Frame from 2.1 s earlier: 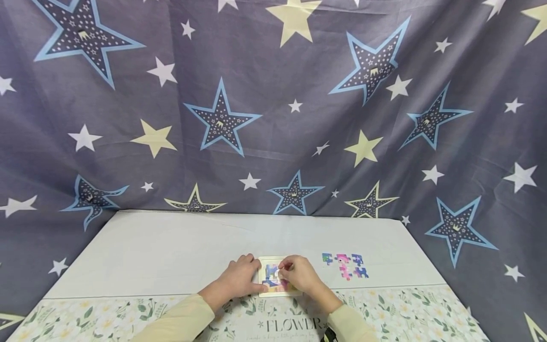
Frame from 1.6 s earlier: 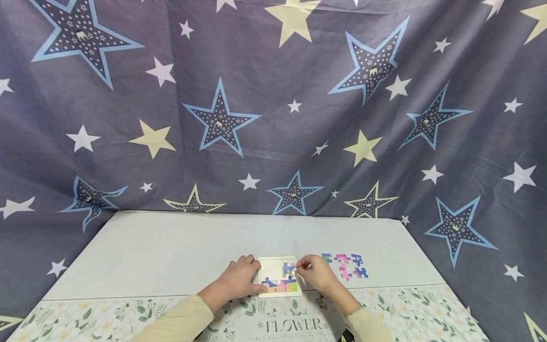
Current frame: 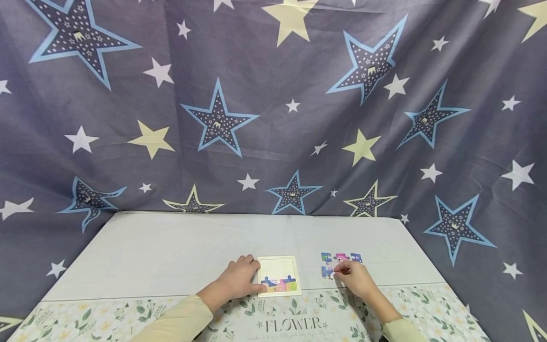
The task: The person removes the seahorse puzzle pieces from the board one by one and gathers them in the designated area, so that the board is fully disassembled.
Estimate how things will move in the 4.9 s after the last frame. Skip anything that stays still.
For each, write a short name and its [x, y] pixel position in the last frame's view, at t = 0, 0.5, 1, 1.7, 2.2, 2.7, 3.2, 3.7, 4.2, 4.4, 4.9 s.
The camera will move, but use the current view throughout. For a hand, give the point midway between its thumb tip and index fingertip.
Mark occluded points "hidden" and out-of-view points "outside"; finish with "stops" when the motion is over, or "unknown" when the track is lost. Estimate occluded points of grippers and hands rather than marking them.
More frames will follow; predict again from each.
left hand: [259, 278] [259, 278] [258, 278] [271, 291] stops
right hand: [329, 272] [328, 272] [328, 273] [325, 270] [300, 273] [286, 283] stops

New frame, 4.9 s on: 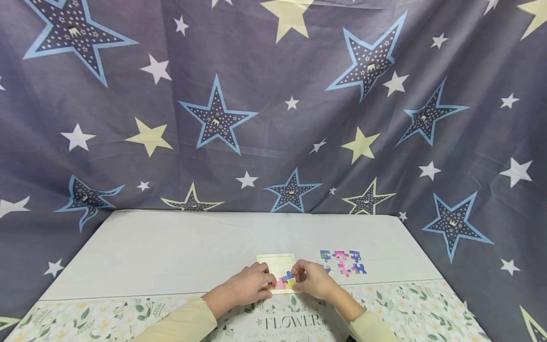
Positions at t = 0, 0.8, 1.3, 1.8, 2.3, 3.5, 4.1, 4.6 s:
blue and yellow puzzle piece: [290, 278] [290, 278] [294, 277] [307, 275] [321, 277] [340, 277] [351, 279] [360, 281]
right hand: [287, 281] [287, 280] [292, 277] [304, 275] [317, 276] [337, 276] [348, 279] [357, 280]

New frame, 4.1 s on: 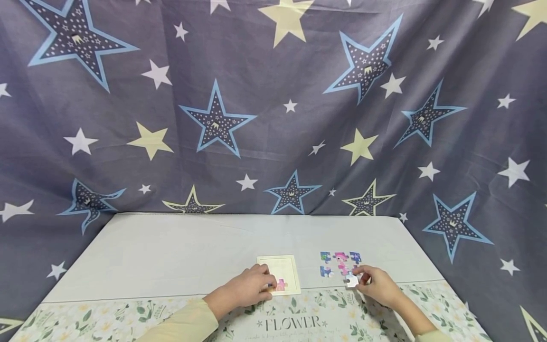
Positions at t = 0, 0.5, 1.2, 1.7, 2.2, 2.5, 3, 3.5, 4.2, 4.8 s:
blue and yellow puzzle piece: [351, 280] [360, 282] stops
right hand: [348, 280] [357, 281] [362, 283] [361, 283] [360, 283] [360, 283] [360, 282] [355, 277] [334, 271] [317, 269]

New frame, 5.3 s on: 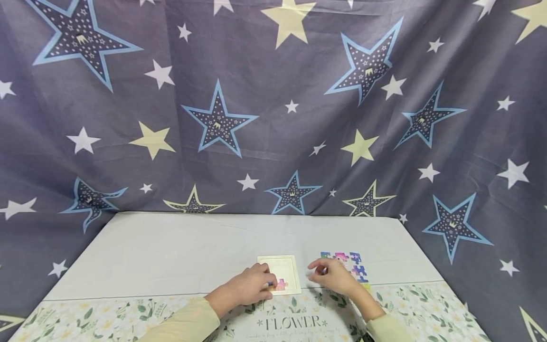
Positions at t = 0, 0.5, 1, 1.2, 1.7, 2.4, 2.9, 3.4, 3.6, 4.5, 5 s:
right hand: [303, 272] [288, 275] [277, 278] [276, 279] [276, 283] stops

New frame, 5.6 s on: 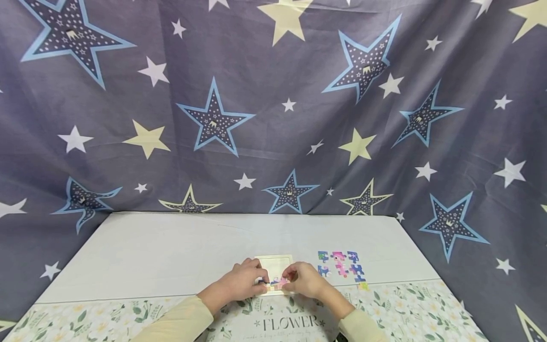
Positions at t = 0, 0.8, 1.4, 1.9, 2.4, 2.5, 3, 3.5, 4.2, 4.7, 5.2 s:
pink puzzle piece: [282, 282] [296, 283] [311, 282] [320, 282] [329, 282] [331, 282] [337, 282] [342, 283] [347, 284] stops
right hand: [277, 282] [292, 281] [305, 281] [315, 280] [324, 280] [325, 279] [332, 279] [337, 282] [341, 282] stops

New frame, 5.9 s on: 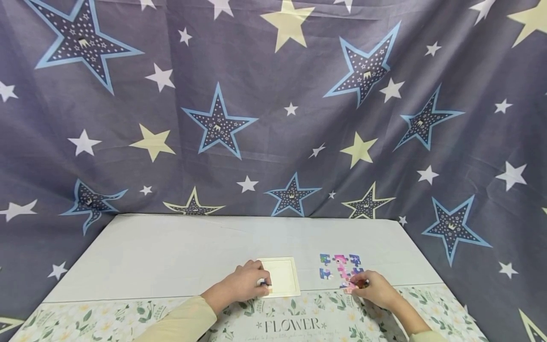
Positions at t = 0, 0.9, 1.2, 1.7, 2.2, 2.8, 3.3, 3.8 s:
right hand: [344, 286] [343, 286] [341, 284] [322, 277] [296, 277] [274, 281] [268, 282] [265, 286]

